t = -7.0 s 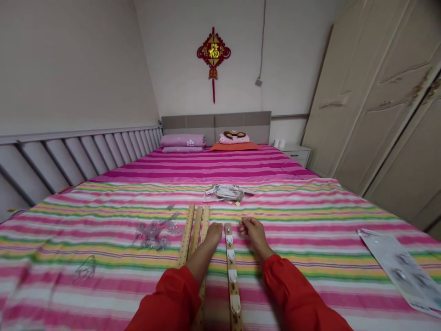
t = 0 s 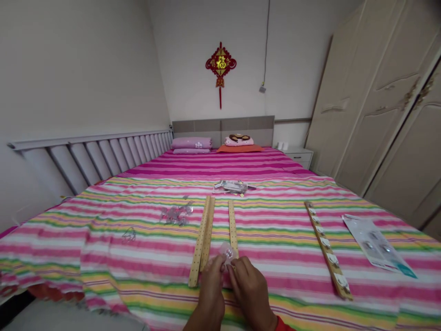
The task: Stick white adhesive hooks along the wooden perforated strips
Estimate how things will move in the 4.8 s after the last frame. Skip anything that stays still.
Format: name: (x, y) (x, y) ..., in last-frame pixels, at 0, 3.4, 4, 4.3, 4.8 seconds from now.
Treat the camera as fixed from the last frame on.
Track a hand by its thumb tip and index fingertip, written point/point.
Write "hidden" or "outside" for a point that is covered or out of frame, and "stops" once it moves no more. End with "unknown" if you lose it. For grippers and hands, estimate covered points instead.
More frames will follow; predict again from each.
clear adhesive hook: (227, 257) (231, 203) stops
right hand: (234, 265)/(230, 268) (235, 203)/(237, 209) (242, 224)/(243, 232) (242, 227)/(242, 233) (237, 230)/(237, 238)

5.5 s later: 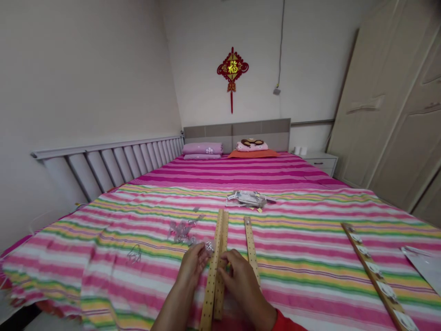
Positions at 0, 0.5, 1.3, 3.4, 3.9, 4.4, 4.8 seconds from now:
clear adhesive hook: (209, 247) (205, 251) (215, 247) (250, 235) stops
left hand: (203, 243)/(202, 246) (201, 249)/(199, 251) (209, 248)/(209, 250) (248, 232)/(245, 235) (245, 221)/(244, 223) (207, 234)/(205, 240) (191, 264)/(189, 259)
right hand: (224, 269)/(219, 263) (211, 259)/(207, 263) (219, 247)/(221, 253) (255, 232)/(257, 238) (254, 233)/(256, 237) (273, 254)/(272, 260) (272, 272)/(269, 275)

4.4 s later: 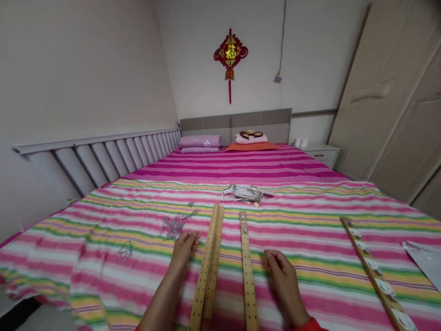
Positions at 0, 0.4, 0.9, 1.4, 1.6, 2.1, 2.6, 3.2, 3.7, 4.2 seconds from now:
clear adhesive hook: (187, 257) (186, 258) (185, 260) (230, 304) (236, 311) (244, 296) (249, 269) (247, 249) stops
left hand: (198, 231)/(197, 238) (181, 263)/(180, 257) (180, 264)/(180, 266) (214, 296)/(219, 298) (221, 305)/(231, 307) (232, 282)/(230, 265) (246, 266)/(243, 266) (243, 246)/(241, 246) stops
right hand: (266, 252)/(265, 258) (264, 271)/(262, 273) (266, 271)/(265, 275) (241, 300)/(236, 294) (243, 308)/(237, 314) (251, 296)/(253, 305) (254, 273)/(255, 275) (250, 248)/(254, 251) stops

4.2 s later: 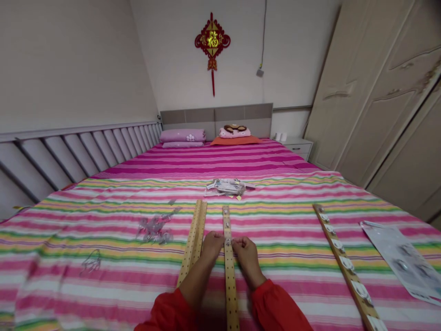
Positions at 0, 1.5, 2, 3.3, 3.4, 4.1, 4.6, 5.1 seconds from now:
clear adhesive hook: hidden (161, 243) (164, 246) (180, 283) (184, 292) (222, 311) (231, 284) (229, 262)
left hand: (224, 239)/(222, 239) (159, 248)/(161, 246) (161, 251)/(163, 247) (170, 279)/(173, 278) (179, 285)/(182, 283) (220, 301)/(214, 308) (228, 278)/(226, 281) (224, 257)/(225, 260)
right hand: (232, 240)/(234, 242) (236, 242)/(236, 248) (208, 239)/(211, 244) (194, 273)/(196, 284) (196, 281)/(198, 293) (225, 295)/(231, 298) (238, 273)/(244, 285) (235, 252)/(240, 263)

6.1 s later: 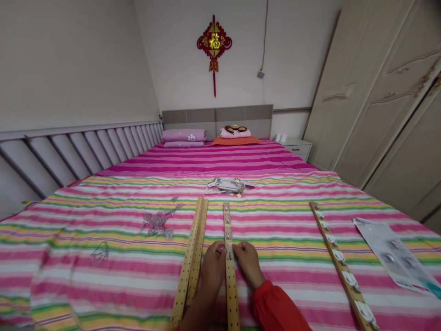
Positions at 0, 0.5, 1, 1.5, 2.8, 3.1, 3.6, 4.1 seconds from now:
left hand: (226, 249)/(227, 246) (225, 249)/(228, 243) (225, 253)/(228, 242) (226, 251)/(228, 242) (224, 251)/(230, 249) (225, 251)/(229, 243) (196, 247)/(198, 242) (165, 233)/(169, 231)
right hand: (234, 244)/(239, 253) (233, 241)/(238, 253) (236, 242)/(239, 257) (236, 248)/(232, 242) (236, 249)/(228, 256) (241, 250)/(234, 238) (241, 251)/(236, 243) (241, 250)/(235, 249)

